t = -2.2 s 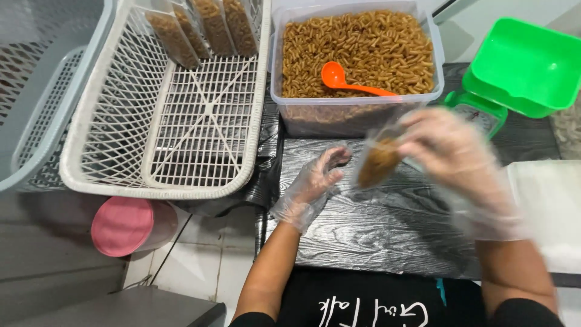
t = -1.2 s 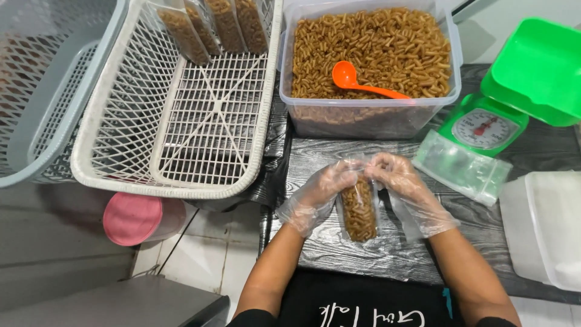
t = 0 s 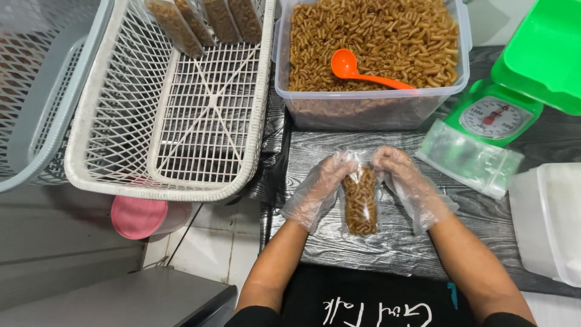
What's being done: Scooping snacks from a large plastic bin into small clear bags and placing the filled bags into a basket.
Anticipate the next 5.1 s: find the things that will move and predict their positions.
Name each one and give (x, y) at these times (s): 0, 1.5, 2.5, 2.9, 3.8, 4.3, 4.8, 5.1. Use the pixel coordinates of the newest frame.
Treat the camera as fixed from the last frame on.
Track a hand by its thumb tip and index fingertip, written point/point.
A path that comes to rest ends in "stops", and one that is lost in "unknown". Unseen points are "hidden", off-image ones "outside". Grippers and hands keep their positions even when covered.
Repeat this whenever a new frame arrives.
left hand: (368, 168)/(364, 160) (347, 163)/(346, 167) (354, 164)/(350, 166) (352, 167)/(348, 166) (357, 162)/(353, 162) (357, 160)/(354, 161) (354, 163)/(350, 161) (353, 162)/(350, 162)

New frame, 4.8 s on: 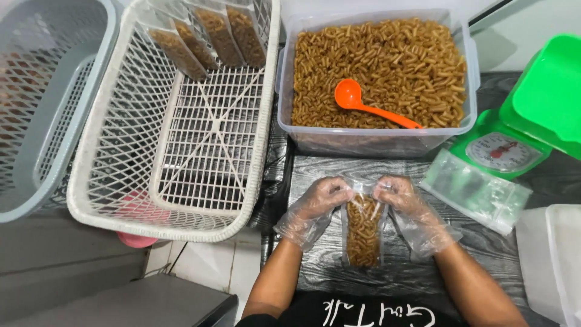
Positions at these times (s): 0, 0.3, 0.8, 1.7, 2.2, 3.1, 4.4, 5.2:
clear bag full of snacks: (363, 225) (363, 227) (361, 227) (360, 226) (365, 219) (365, 217) (367, 220) (371, 212)
left hand: (357, 195)/(353, 192) (356, 194)/(352, 192) (352, 199)/(350, 199) (351, 196)/(352, 195) (363, 188)/(360, 191) (361, 190)/(357, 191) (370, 188)/(368, 189) (385, 220)/(385, 195)
right hand: (374, 193)/(377, 192) (374, 192)/(376, 190) (368, 195)/(371, 195) (370, 197)/(371, 193) (373, 189)/(374, 186) (379, 187)/(379, 184) (375, 189)/(376, 187) (391, 190)/(396, 195)

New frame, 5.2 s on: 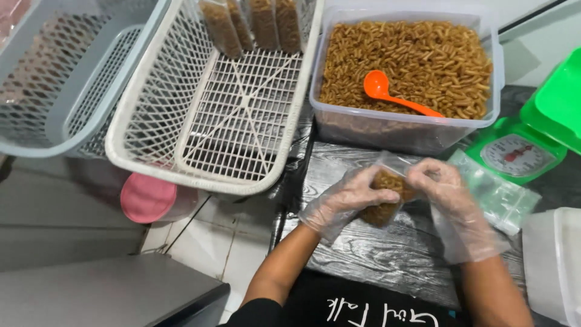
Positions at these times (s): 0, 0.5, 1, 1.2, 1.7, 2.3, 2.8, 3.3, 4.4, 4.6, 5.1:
clear bag full of snacks: (387, 193) (399, 82) (258, 14) (256, 18) (260, 18) (258, 30) stops
small clear zip bag: hidden hidden hidden hidden hidden hidden hidden (463, 182) (424, 190) (401, 190) (398, 178)
left hand: (404, 195)/(403, 177) (351, 116)/(295, 37) (233, 52)/(255, 26) (222, 51)/(255, 26) (238, 55)/(266, 35) (399, 135)/(439, 63) (399, 195)/(416, 165) (397, 174)/(402, 167) (391, 188)/(397, 156) (397, 185)/(397, 155) (377, 176)/(377, 140)
right hand: (408, 173)/(413, 179) (427, 37)/(426, 59) outside outside/(257, 0) outside (472, 136)/(472, 131) (460, 203)/(484, 179) (456, 212)/(486, 176) (424, 231)/(443, 178) (408, 230)/(427, 171) (437, 196)/(443, 175)

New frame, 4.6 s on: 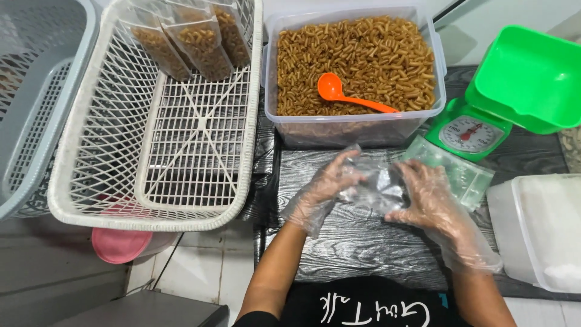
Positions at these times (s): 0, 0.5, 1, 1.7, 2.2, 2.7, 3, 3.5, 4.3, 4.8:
small clear zip bag: (374, 185) (369, 174) (370, 167) (338, 148) (333, 144) (289, 133) (291, 132) (286, 121) (307, 68) (310, 71)
orange plastic scoop: (344, 97) (344, 97) (344, 97) (344, 97) (344, 97) (339, 100) (333, 95) (334, 62) (341, 27) (332, 39)
left hand: (369, 182)/(364, 151) (349, 176)/(342, 141) (388, 193)/(369, 138) (356, 159)/(331, 103) (343, 164)/(333, 105) (308, 135)/(272, 94) (309, 134)/(272, 95) (329, 128)/(242, 95) (321, 84)/(297, 34) (321, 90)/(302, 36)
right hand: (388, 222)/(396, 162) (409, 184)/(411, 163) (386, 170)/(379, 149) (344, 156)/(344, 148) (347, 151)/(345, 142) (358, 114)/(366, 112) (361, 107)/(380, 105) (366, 85)/(360, 69) (355, 12)/(350, 17) (337, 24)/(332, 28)

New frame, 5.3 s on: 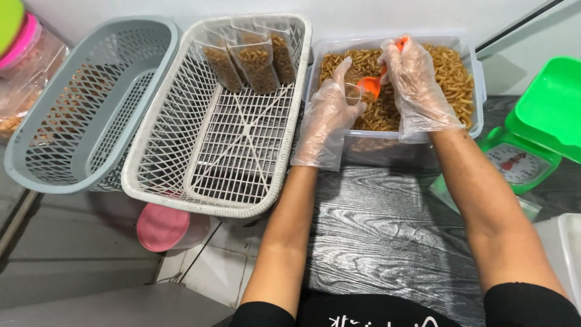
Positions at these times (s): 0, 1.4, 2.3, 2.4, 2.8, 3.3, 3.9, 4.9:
orange plastic scoop: (378, 79) (374, 41) (378, 86) (380, 82) (382, 41) (380, 41) (383, 84) (365, 53)
left hand: (362, 104)/(347, 58) (364, 101)/(330, 54) stops
right hand: (388, 44)/(385, 52) (421, 23)/(411, 30) (391, 43)/(389, 51) (400, 38)/(398, 45) (421, 28)/(417, 31) (423, 32)/(415, 32) (407, 39)/(406, 44) (411, 66)/(402, 58)

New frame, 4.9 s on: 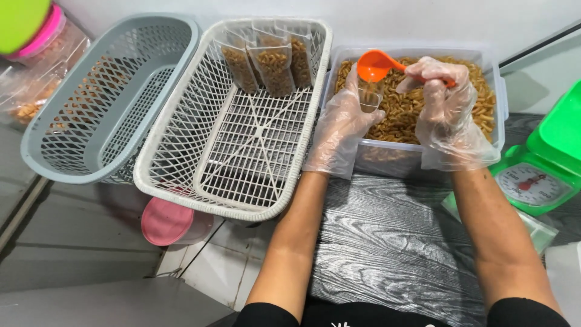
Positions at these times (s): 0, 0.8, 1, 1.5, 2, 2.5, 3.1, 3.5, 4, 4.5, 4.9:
orange plastic scoop: (392, 64) (399, 97) (403, 91) (402, 56) (408, 63) (395, 107) (402, 73) (401, 61) (400, 89) (390, 111) (400, 83)
right hand: (439, 80)/(429, 71) (431, 53)/(427, 59) (437, 51)/(433, 56) (458, 55)/(454, 53) (442, 59)/(435, 57) (426, 60)/(426, 65) (436, 52)/(436, 54) (435, 65)/(434, 63) (429, 45)/(427, 54) (410, 60)/(408, 67) (431, 49)/(429, 46)

